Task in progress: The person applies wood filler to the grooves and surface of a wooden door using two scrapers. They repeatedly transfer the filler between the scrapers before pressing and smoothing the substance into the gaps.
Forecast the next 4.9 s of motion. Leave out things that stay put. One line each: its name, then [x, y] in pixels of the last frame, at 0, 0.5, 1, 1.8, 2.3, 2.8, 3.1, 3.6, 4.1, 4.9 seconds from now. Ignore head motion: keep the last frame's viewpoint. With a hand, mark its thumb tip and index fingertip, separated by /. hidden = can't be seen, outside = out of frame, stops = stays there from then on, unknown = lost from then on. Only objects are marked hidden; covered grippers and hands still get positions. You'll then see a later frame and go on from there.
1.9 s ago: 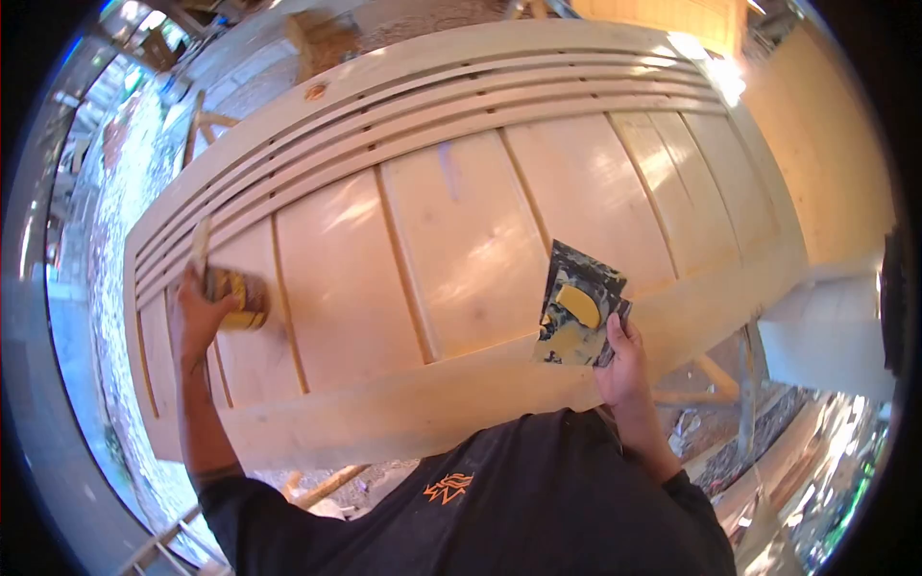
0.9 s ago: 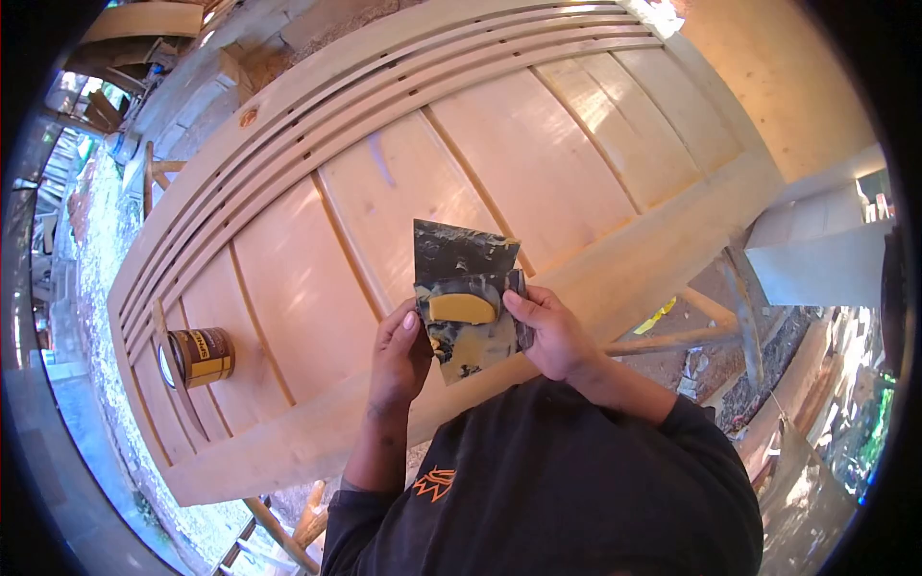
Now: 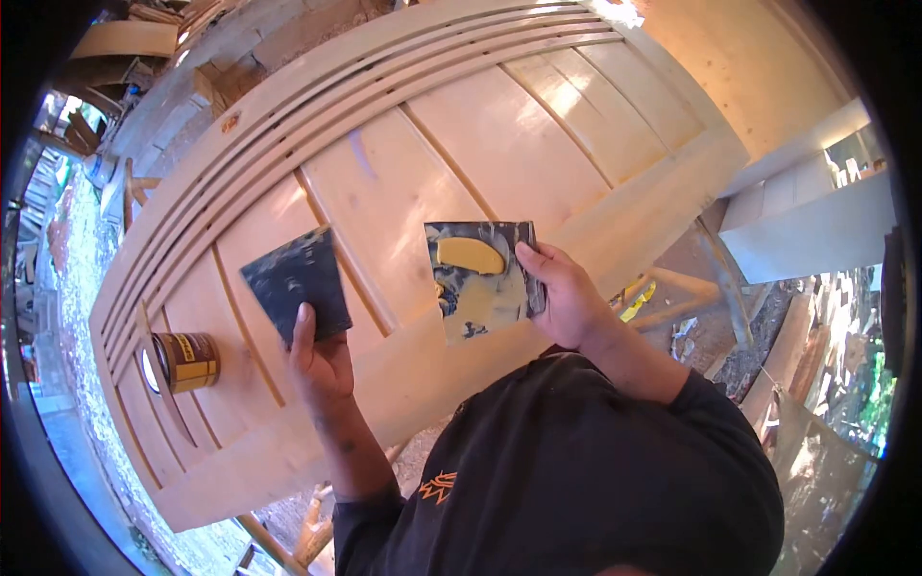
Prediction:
metal scraper smeared with yellow filler: [483, 276] [531, 227] [593, 147] [604, 114] stops
dark metal scraper: [298, 285] [471, 214] [572, 118] [503, 62] [515, 122] [490, 79] [478, 72] [488, 75] [485, 71] [490, 62]
left hand: [305, 311]/[282, 286] [478, 259]/[504, 227] [586, 135]/[592, 139] [494, 66]/[507, 64] [498, 117]/[516, 119] [480, 81]/[496, 78] [465, 73]/[478, 71] [474, 74]/[489, 71] [473, 72]/[486, 69] [479, 62]/[487, 58]
right hand: [523, 243]/[490, 246] [526, 184]/[503, 203] [580, 120]/[578, 137] [610, 92]/[598, 99] stops

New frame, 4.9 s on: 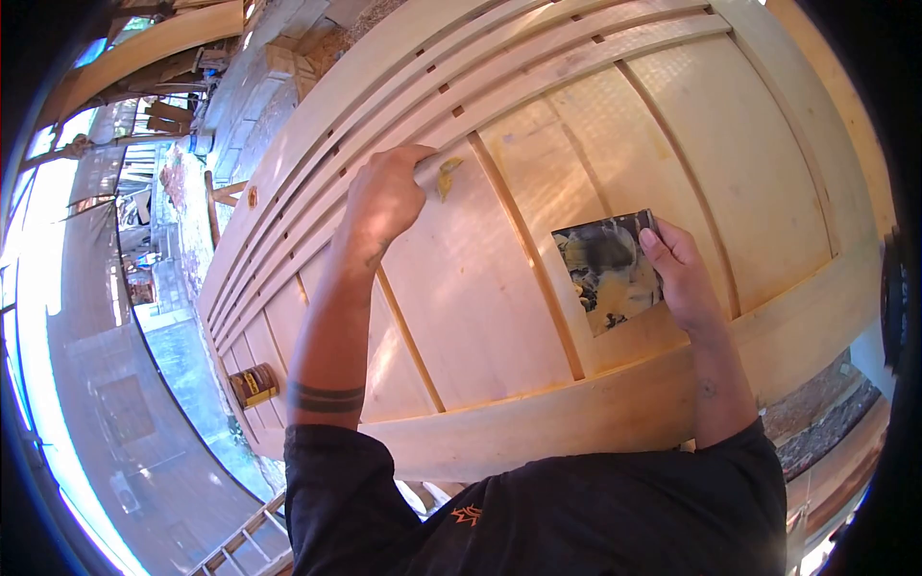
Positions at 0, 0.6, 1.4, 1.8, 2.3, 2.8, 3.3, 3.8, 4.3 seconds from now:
dark metal scraper: [431, 163] [429, 169] [435, 160] [440, 152] [489, 253] [520, 357] [419, 225] [415, 166] [441, 201]
left hand: [403, 181]/[430, 152] [402, 188]/[432, 154] [421, 173]/[449, 151] [423, 168]/[450, 143] [462, 271]/[494, 241] [516, 377]/[544, 344] [394, 244]/[427, 209] [395, 181]/[418, 152] [422, 223]/[444, 197]

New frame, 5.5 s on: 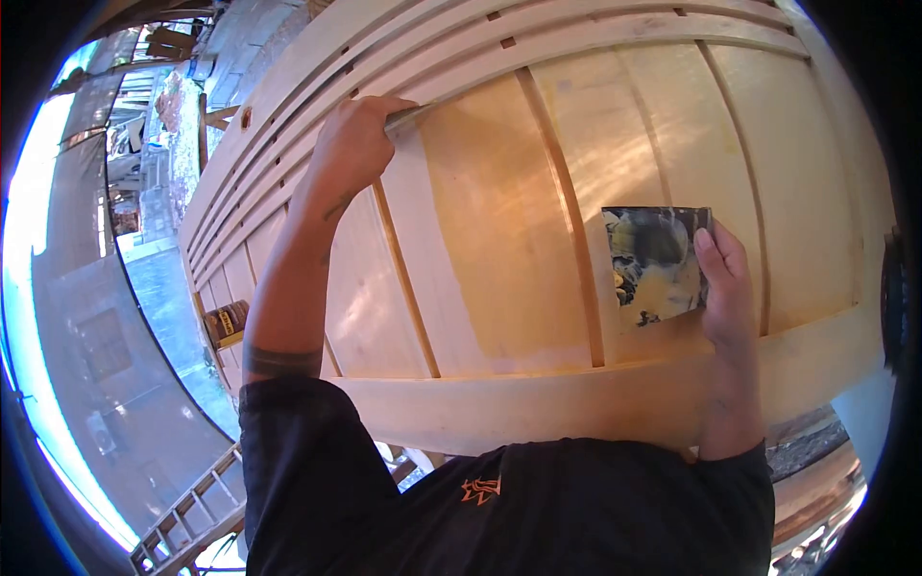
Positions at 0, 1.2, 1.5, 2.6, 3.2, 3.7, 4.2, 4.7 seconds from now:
metal scraper smeared with yellow filler: [657, 262] [650, 275] [651, 275] [655, 280] [655, 276] [654, 280] [652, 280] [644, 280]
dark metal scraper: [403, 117] [471, 395] [373, 186] [495, 361] [385, 120] [385, 119] [387, 124] [400, 135]
left hand: [373, 136]/[409, 102] [463, 408]/[492, 377] [354, 206]/[384, 169] [461, 363]/[499, 344] [365, 129]/[382, 108] [366, 124]/[385, 104] [366, 134]/[381, 117] [372, 167]/[394, 137]

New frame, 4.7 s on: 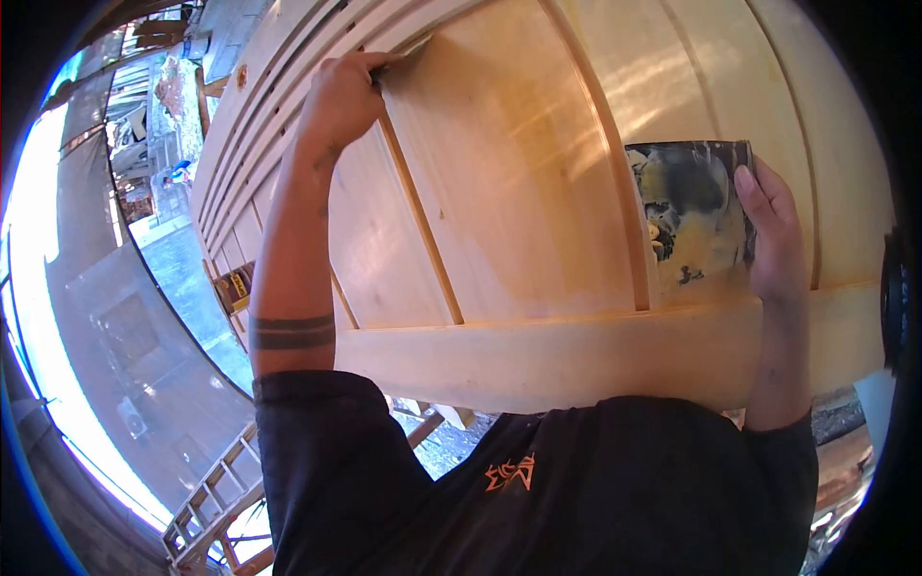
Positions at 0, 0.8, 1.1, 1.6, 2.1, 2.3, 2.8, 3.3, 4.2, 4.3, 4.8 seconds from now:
metal scraper smeared with yellow filler: [691, 210] [710, 206] [655, 223] [534, 296] [516, 357] [524, 371] [648, 356] [696, 282] [703, 288] [709, 297] [719, 301]
dark metal scraper: [402, 60] [490, 342] [357, 233] [399, 359] [438, 351] [395, 361] [401, 152] [448, 291] [499, 323] [454, 143] [534, 126]
left hand: [373, 96]/[395, 64] [480, 355]/[491, 318] [367, 252]/[363, 228] [416, 358]/[384, 345] [450, 346]/[423, 360] [417, 362]/[374, 371] [362, 181]/[397, 141] [419, 304]/[462, 275] [460, 332]/[498, 301] [427, 177]/[469, 134] [483, 133]/[536, 107]
right hand: [741, 168]/[709, 148] [756, 171]/[729, 156] [705, 183]/[672, 167] [588, 277]/[560, 253] [569, 371]/[545, 324] [582, 397]/[555, 347] [700, 389]/[696, 334] [750, 295]/[735, 258] [756, 309]/[743, 267] [759, 316]/[749, 275] [767, 316]/[757, 279]

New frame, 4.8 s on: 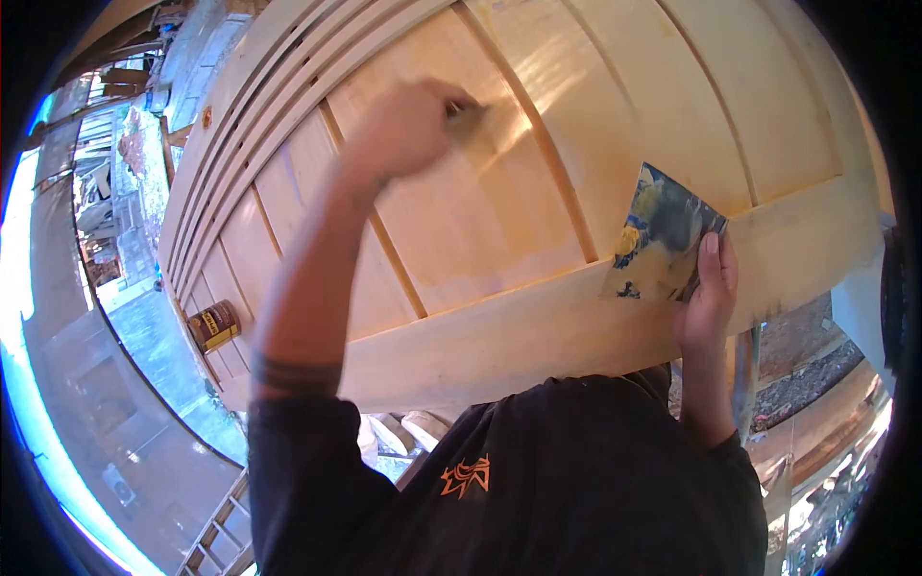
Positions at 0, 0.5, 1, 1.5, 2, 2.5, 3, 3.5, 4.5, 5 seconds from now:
metal scraper smeared with yellow filler: [666, 238] [654, 231] [648, 239] [592, 328] [648, 359] [691, 338] [676, 317] [698, 299] [591, 410] [580, 441]
dark metal scraper: [464, 118] [436, 121] [494, 240] [450, 316] [345, 114] [368, 62] [411, 12] [425, 52] [469, 316] [438, 269]
left hand: [421, 129]/[465, 104] [420, 145]/[449, 107] [484, 268]/[506, 214] [473, 336]/[449, 313] [327, 149]/[348, 100] [360, 84]/[379, 56] [403, 19]/[430, 8] [419, 72]/[449, 54] [462, 317]/[488, 300] [408, 272]/[450, 257]
right hand: [715, 236]/[696, 208] [705, 229]/[686, 198] [706, 230]/[678, 206] [669, 322]/[632, 275] [703, 382]/[691, 332] [739, 359]/[731, 314] [721, 321]/[707, 289] [737, 300]/[718, 272] [627, 434]/[646, 413] [623, 465]/[626, 441]

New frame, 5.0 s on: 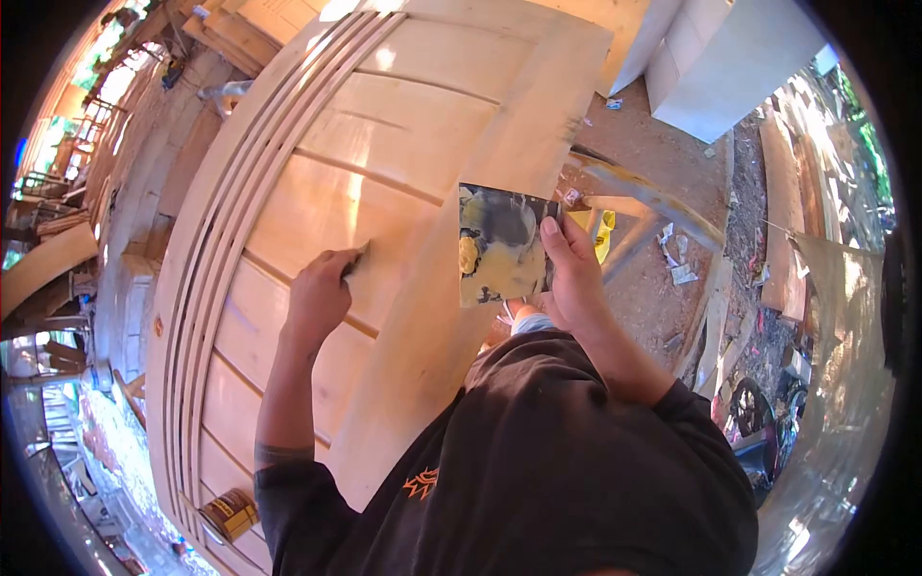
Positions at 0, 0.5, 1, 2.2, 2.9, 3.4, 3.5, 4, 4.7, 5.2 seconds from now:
metal scraper smeared with yellow filler: [507, 245] [458, 203] [433, 181] [503, 164] [506, 169] [507, 169] [507, 168] stops
dark metal scraper: [353, 261] [393, 269] [377, 235] [390, 211] [371, 216] [360, 265] [350, 276] [364, 220] [356, 263] [362, 253]
left hand: [337, 276]/[355, 246] [370, 292]/[398, 240] [367, 259]/[389, 214] [397, 228]/[415, 208] [369, 230]/[395, 217] [366, 291]/[383, 278] [356, 305]/[373, 293] [355, 233]/[382, 224] [365, 283]/[376, 283] [364, 266]/[384, 255]
right hand: [546, 220]/[527, 210] [491, 183]/[477, 183] [459, 163]/[450, 169] [536, 153]/[525, 150] [538, 156]/[529, 150] [532, 154]/[527, 152] [531, 156]/[526, 152] [527, 150]/[522, 145] stops

